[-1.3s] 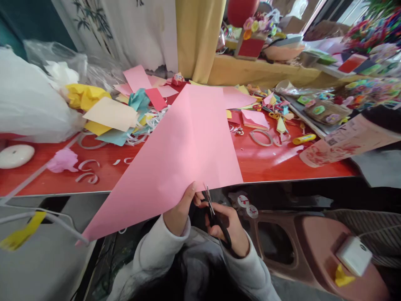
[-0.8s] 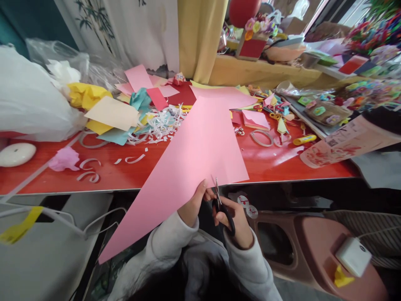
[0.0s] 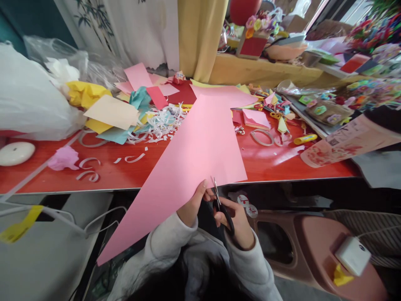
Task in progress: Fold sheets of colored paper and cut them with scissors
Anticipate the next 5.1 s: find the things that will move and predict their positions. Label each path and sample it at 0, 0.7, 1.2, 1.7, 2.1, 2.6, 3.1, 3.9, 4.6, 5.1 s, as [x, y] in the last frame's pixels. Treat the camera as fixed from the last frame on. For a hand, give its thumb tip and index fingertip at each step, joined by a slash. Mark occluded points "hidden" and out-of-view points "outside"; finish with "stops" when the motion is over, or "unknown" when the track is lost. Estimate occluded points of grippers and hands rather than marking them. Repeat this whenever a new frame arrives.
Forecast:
folded pink paper sheet: [186, 167] [182, 165] [186, 167] [189, 169] [187, 170] [189, 175] [190, 178] [192, 180] [194, 183] [195, 187]
black-handled scissors: [219, 205] [217, 205] [217, 203] [219, 203] [220, 202] [222, 201] [221, 201] [223, 198] [224, 198] [227, 197]
left hand: [210, 179]/[214, 197] [208, 180]/[210, 197] [209, 183]/[211, 200] [213, 188]/[211, 204] [214, 189]/[213, 206] [216, 192]/[213, 211] [217, 195]/[212, 212] [219, 198]/[216, 217] [220, 202]/[216, 221] [221, 206]/[219, 220]
right hand: [214, 214]/[206, 202] [207, 214]/[206, 203] [206, 212]/[204, 200] [208, 210]/[206, 201] [208, 208]/[207, 203] [209, 208]/[210, 207] [210, 207]/[210, 207] [212, 204]/[215, 209] [212, 203]/[212, 203] [213, 201]/[213, 199]

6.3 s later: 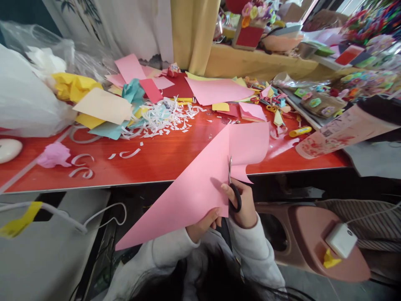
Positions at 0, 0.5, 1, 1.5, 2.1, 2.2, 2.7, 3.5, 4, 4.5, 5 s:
folded pink paper sheet: [195, 192] [195, 194] [196, 196] [198, 198] [198, 199] [198, 199] [200, 200] [202, 203] [203, 205] [205, 206] [189, 199]
black-handled scissors: [231, 184] [231, 183] [233, 181] [234, 178] [235, 176] [236, 176] [237, 173] [241, 169] [243, 166] [243, 162] [245, 142]
pink paper strip: hidden hidden hidden hidden hidden hidden hidden hidden hidden [257, 147] [221, 144]
left hand: [223, 207]/[219, 226] [224, 208]/[217, 227] [225, 211]/[218, 232] [226, 213]/[219, 235] [227, 215]/[220, 238] [227, 215]/[220, 238] [226, 217]/[220, 240] [227, 220]/[221, 245] [227, 223]/[221, 247] [227, 225]/[222, 248] [218, 212]/[216, 235]
right hand: [217, 187]/[219, 191] [218, 185]/[217, 182] [220, 182]/[220, 183] [221, 179]/[222, 185] [221, 179]/[222, 182] [222, 177]/[222, 181] [224, 174]/[226, 182] [227, 170]/[228, 179] [226, 167]/[233, 177] [229, 163]/[238, 176] [249, 134]/[230, 141]

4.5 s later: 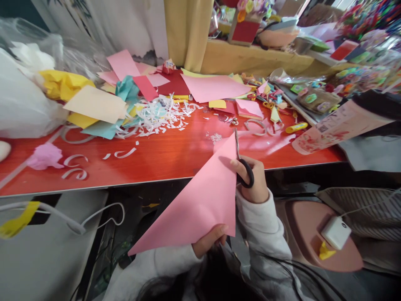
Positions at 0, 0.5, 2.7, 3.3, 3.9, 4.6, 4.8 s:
folded pink paper sheet: [203, 204] [187, 198] [180, 192] stops
black-handled scissors: [239, 159] [241, 139] [219, 194] stops
pink paper strip: [254, 144] [218, 142] [224, 147] stops
left hand: [225, 222]/[220, 246] [216, 210]/[214, 233] [208, 207]/[214, 223] [208, 208]/[214, 228] [209, 209]/[215, 228] stops
right hand: [225, 160]/[235, 174] [245, 131]/[227, 138] [208, 207]/[202, 196] [205, 204]/[203, 200] [207, 198]/[205, 199] [211, 198]/[207, 200] [208, 198]/[205, 198]

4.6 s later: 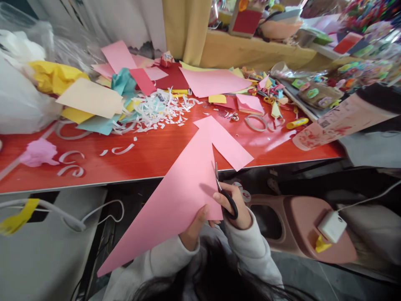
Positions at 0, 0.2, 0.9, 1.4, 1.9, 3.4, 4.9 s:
folded pink paper sheet: [180, 191] [180, 192] [180, 193] [182, 196] [183, 196] [185, 198] [188, 199]
black-handled scissors: [221, 190] [220, 190] [220, 189] [221, 187] [221, 186] [223, 180] [222, 172]
left hand: [210, 206]/[217, 222] [210, 206]/[217, 222] [211, 206]/[216, 225] [213, 207]/[218, 227] [213, 209]/[218, 228] [215, 210]/[220, 230] [214, 209]/[221, 229]
right hand: [212, 195]/[207, 196] [209, 194]/[205, 195] [208, 193]/[205, 194] [209, 189]/[209, 194] [210, 186]/[209, 194] [209, 183]/[210, 187] [208, 177]/[206, 178]

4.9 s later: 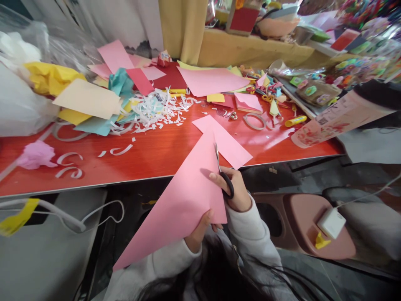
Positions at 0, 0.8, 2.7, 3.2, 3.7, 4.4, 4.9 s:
folded pink paper sheet: [188, 198] [191, 203] hidden hidden [194, 206] stops
black-handled scissors: [221, 171] [224, 165] [222, 170] [221, 168] [226, 166] [230, 161] [230, 160]
right hand: [207, 176]/[205, 177] [210, 167]/[208, 172] [208, 171]/[202, 172] [208, 169]/[204, 171] [210, 167]/[208, 170] [214, 163]/[218, 175] [214, 160]/[231, 177]

